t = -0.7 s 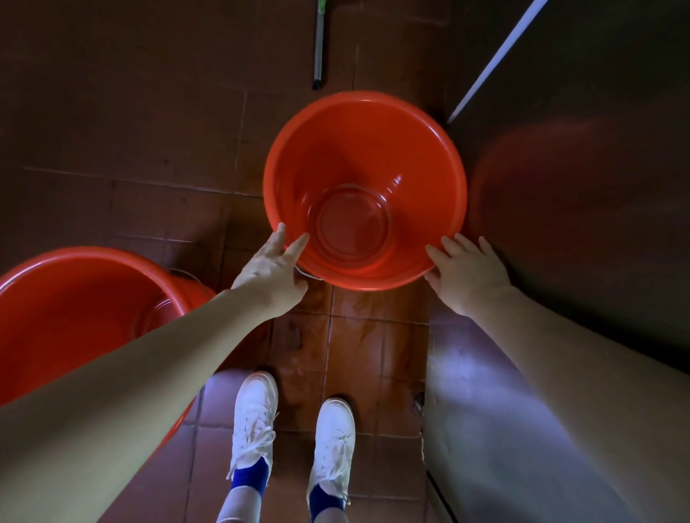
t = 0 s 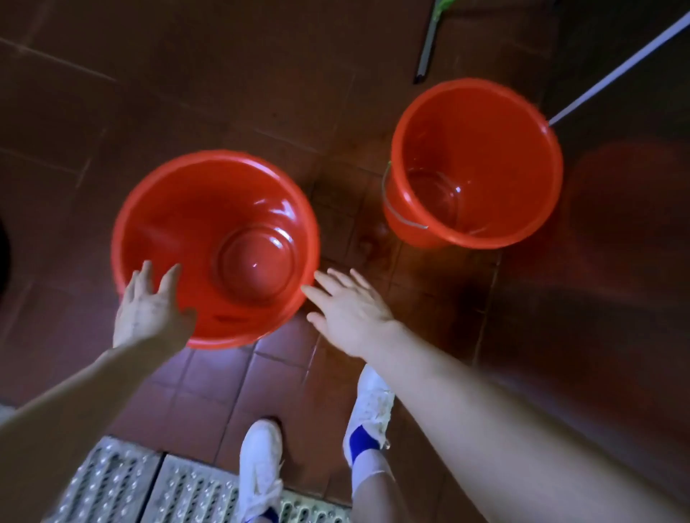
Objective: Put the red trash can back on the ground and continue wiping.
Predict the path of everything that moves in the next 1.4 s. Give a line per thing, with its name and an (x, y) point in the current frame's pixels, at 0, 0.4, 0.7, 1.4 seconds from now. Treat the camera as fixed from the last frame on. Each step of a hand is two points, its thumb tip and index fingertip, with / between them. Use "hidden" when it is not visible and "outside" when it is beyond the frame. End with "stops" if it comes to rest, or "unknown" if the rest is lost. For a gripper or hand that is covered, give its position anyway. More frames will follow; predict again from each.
red plastic bucket: (219, 248) (230, 245) (262, 267) (402, 318)
left hand: (190, 310)/(172, 262) (158, 365)/(154, 318) (195, 383)/(185, 338) (339, 433)/(344, 383)
right hand: (308, 311)/(301, 278) (265, 334)/(270, 312) (296, 366)/(297, 340) (444, 433)/(440, 402)

